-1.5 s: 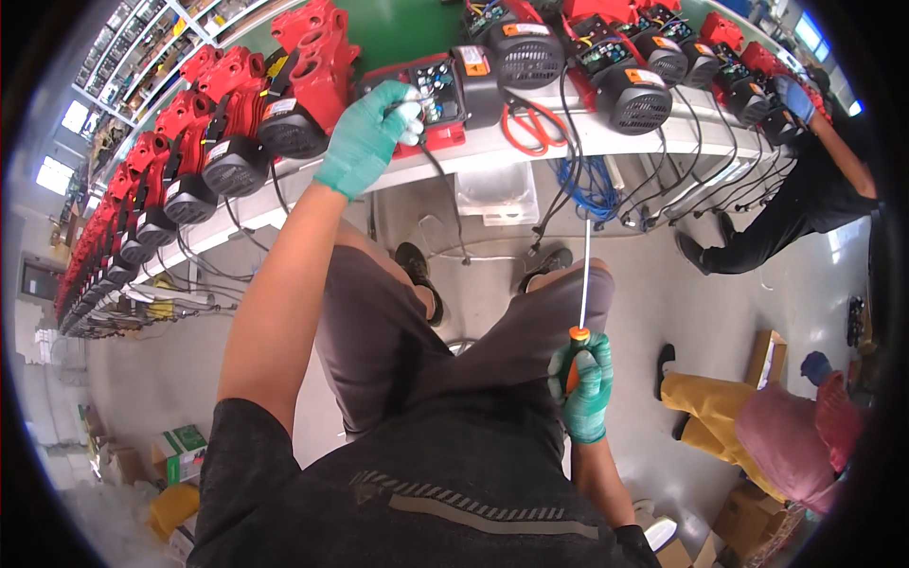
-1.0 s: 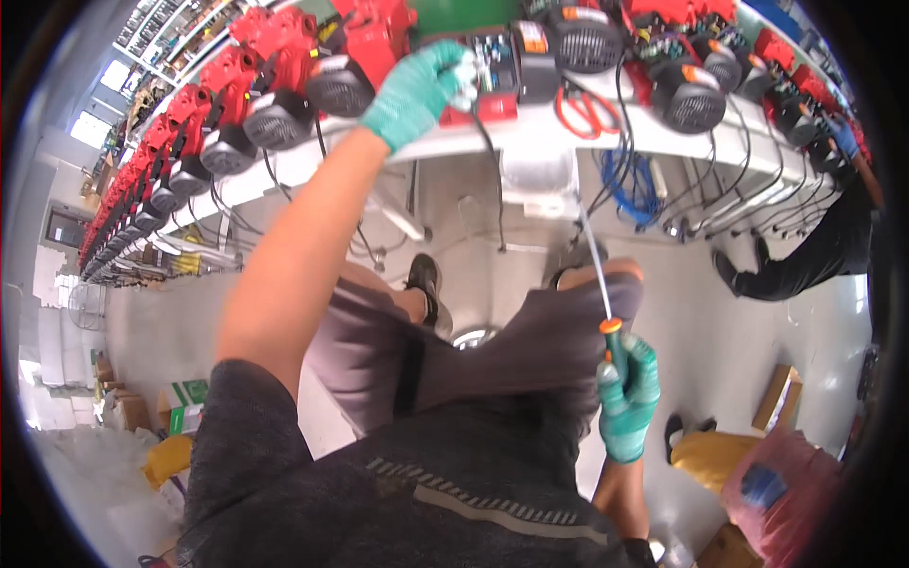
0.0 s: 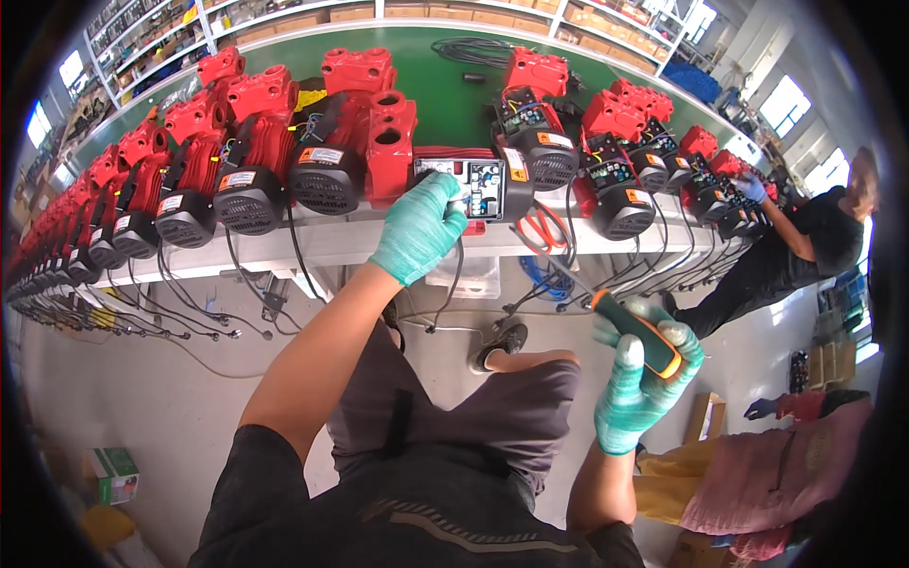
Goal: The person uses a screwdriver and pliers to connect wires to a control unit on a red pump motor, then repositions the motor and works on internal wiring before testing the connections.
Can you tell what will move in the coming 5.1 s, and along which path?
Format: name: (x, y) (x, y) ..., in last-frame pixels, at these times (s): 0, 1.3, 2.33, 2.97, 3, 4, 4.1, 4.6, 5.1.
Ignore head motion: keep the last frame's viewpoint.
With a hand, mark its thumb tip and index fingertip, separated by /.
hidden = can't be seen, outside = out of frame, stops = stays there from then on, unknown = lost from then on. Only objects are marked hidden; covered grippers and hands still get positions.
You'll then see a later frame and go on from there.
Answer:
screwdriver with green and orange handle: (601, 298) (549, 254) (515, 224) (534, 234) (533, 234) (536, 236) (530, 236) (509, 229) (528, 238)
right hand: (628, 344)/(668, 324) (561, 299)/(609, 283) (528, 249)/(560, 228) (562, 255)/(584, 247) (563, 256)/(584, 248) (560, 260)/(584, 249) (551, 258)/(580, 246) (528, 268)/(539, 225) (549, 285)/(571, 239)

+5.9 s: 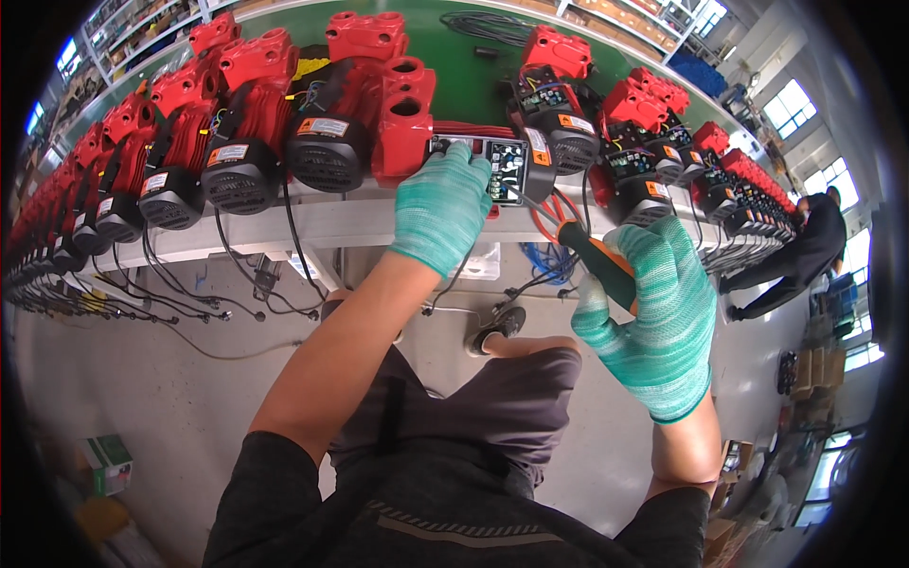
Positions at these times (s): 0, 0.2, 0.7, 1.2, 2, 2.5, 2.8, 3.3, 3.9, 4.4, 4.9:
red pump motor with open control box: (467, 156) (465, 156) (464, 156) (464, 156) (463, 155) (465, 157) (471, 155) (489, 157) (507, 154) (493, 150) (496, 151)
left hand: (477, 194)/(477, 171) (476, 194)/(474, 173) (471, 195)/(474, 173) (478, 192)/(478, 171) (467, 195)/(471, 175) (474, 189)/(480, 171) (476, 191)/(482, 175) (499, 185)/(494, 181) (504, 184)/(501, 179) (506, 180)/(503, 173) (504, 186)/(503, 171)
right hand: (594, 279)/(610, 235) (590, 285)/(598, 234) (585, 292)/(593, 228) (569, 286)/(602, 228) (589, 283)/(594, 234) (589, 297)/(580, 233) (590, 294)/(582, 233) (601, 279)/(606, 235) (602, 279)/(605, 230) (613, 265)/(603, 220) (605, 281)/(597, 213)

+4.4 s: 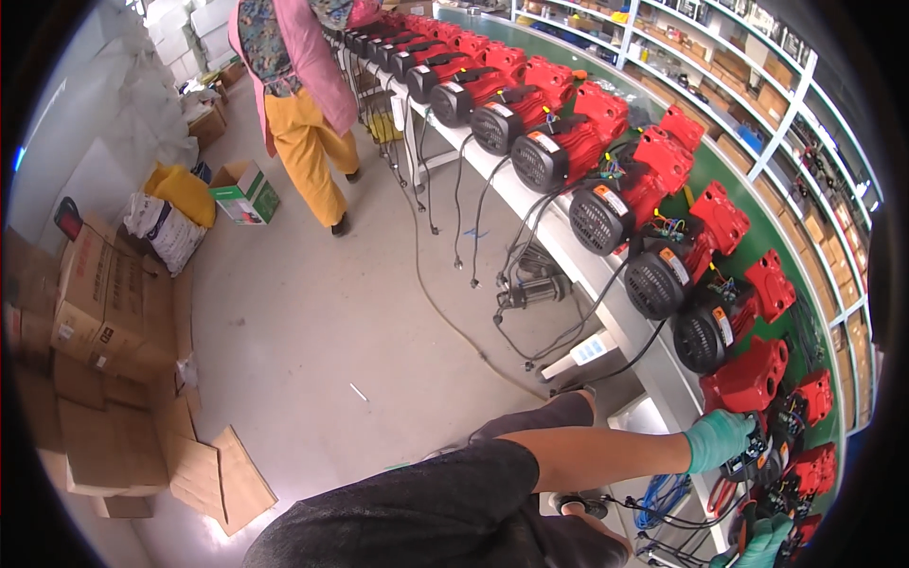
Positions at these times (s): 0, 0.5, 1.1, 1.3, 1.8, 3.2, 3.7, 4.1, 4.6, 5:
screwdriver with green and orange handle: (748, 508) (751, 505) (748, 504) (750, 528) (744, 503) (746, 502) (752, 507) (749, 500) (743, 533) (702, 510)
red pump motor with open control box: (744, 422) (745, 424) (742, 428) (750, 449) (734, 413) (737, 416) stops
left hand: (731, 445)/(733, 440) (727, 448)/(735, 439) (720, 448)/(732, 442) (730, 457)/(737, 453) (721, 440)/(729, 435) (722, 442)/(729, 437) (720, 442)/(730, 436) (720, 444)/(731, 438) (723, 425)/(739, 411) (705, 422)/(717, 407)
right hand: (743, 540)/(764, 517) (732, 545)/(765, 512) (732, 537)/(758, 517) (723, 552)/(755, 524) (718, 538)/(745, 521) (734, 529)/(731, 520) (749, 525)/(738, 520) (744, 520)/(734, 518) (707, 564)/(738, 536) (701, 490)/(702, 484)

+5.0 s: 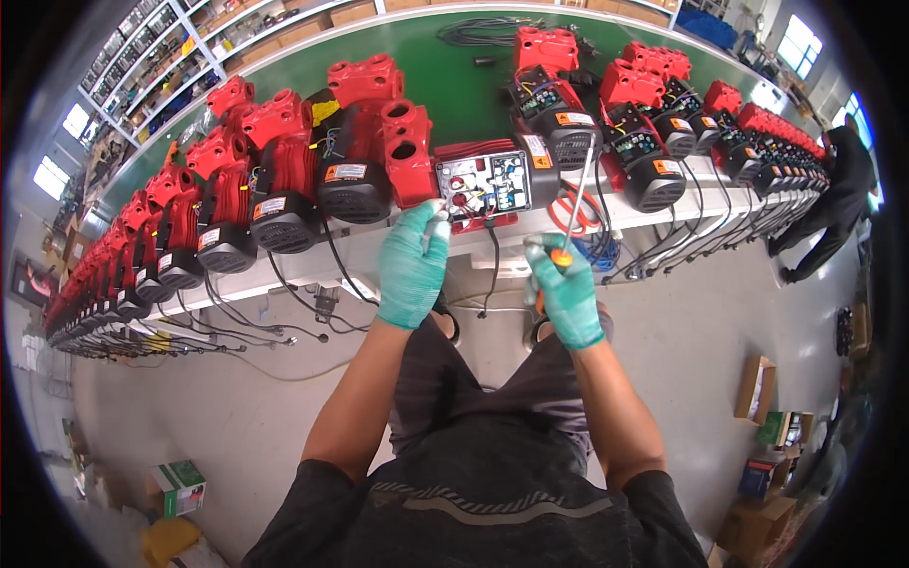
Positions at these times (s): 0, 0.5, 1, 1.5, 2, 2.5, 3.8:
screwdriver with green and orange handle: (562, 256) (514, 228) (557, 218) (545, 207) (571, 217) (540, 225) (605, 185)
left hand: (446, 225)/(440, 202) (472, 220)/(469, 208) (498, 209)/(496, 196) (501, 219)/(499, 201) (501, 213)/(501, 200) (500, 215)/(500, 198) (502, 215)/(504, 204)
right hand: (533, 251)/(529, 245) (484, 231)/(484, 225) (520, 217)/(522, 205) (512, 205)/(516, 218) (539, 211)/(540, 203) (517, 223)/(520, 215) (591, 219)/(596, 197)

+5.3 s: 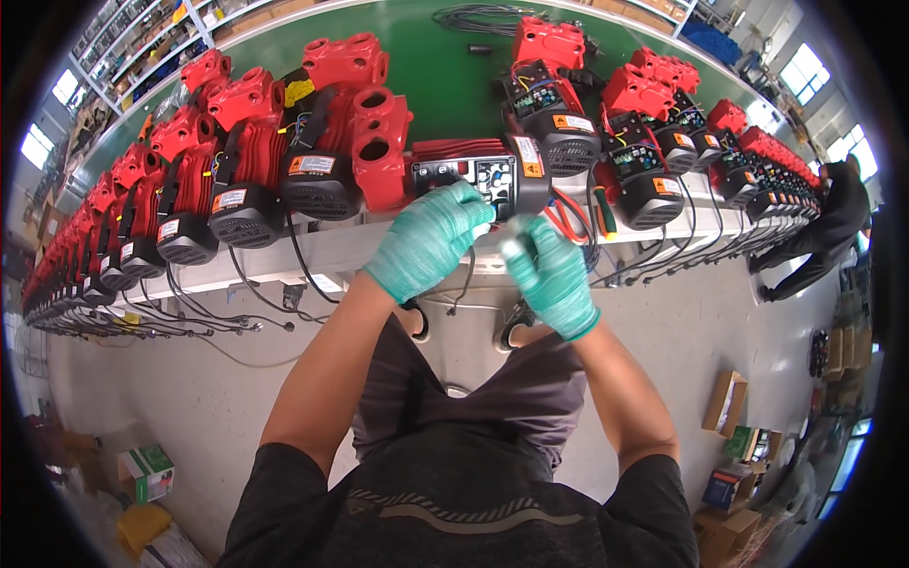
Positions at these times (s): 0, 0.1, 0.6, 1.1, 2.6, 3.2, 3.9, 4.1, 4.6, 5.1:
left hand: (483, 230)/(488, 214) (483, 230)/(488, 214) (482, 231)/(489, 216) (484, 231)/(488, 216) (484, 228)/(489, 213) (484, 225)/(485, 210) (476, 229)/(474, 208) (471, 228)/(471, 210) (467, 221)/(463, 212) (460, 218)/(460, 207)
right hand: (510, 236)/(510, 236) (510, 236)/(516, 218) (507, 225)/(505, 243) (522, 241)/(513, 225) (515, 228)/(505, 240) (504, 227)/(505, 226) (491, 222)/(487, 227) (491, 222)/(492, 219) (543, 208)/(546, 201) (603, 219)/(615, 232)

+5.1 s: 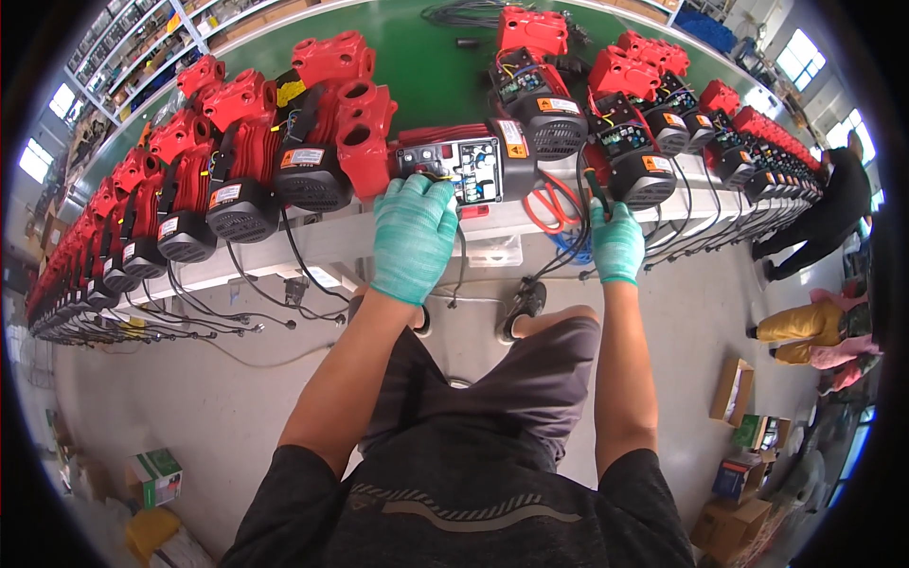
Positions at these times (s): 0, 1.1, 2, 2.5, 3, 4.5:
screwdriver with green and orange handle: (598, 193) (552, 249) (505, 270) (505, 280) (488, 249) (505, 260)
right hand: (597, 202)/(610, 215) (595, 278)/(648, 269) (537, 324)/(542, 314) (542, 338)/(536, 331) (521, 298)/(551, 246) (540, 306)/(551, 257)

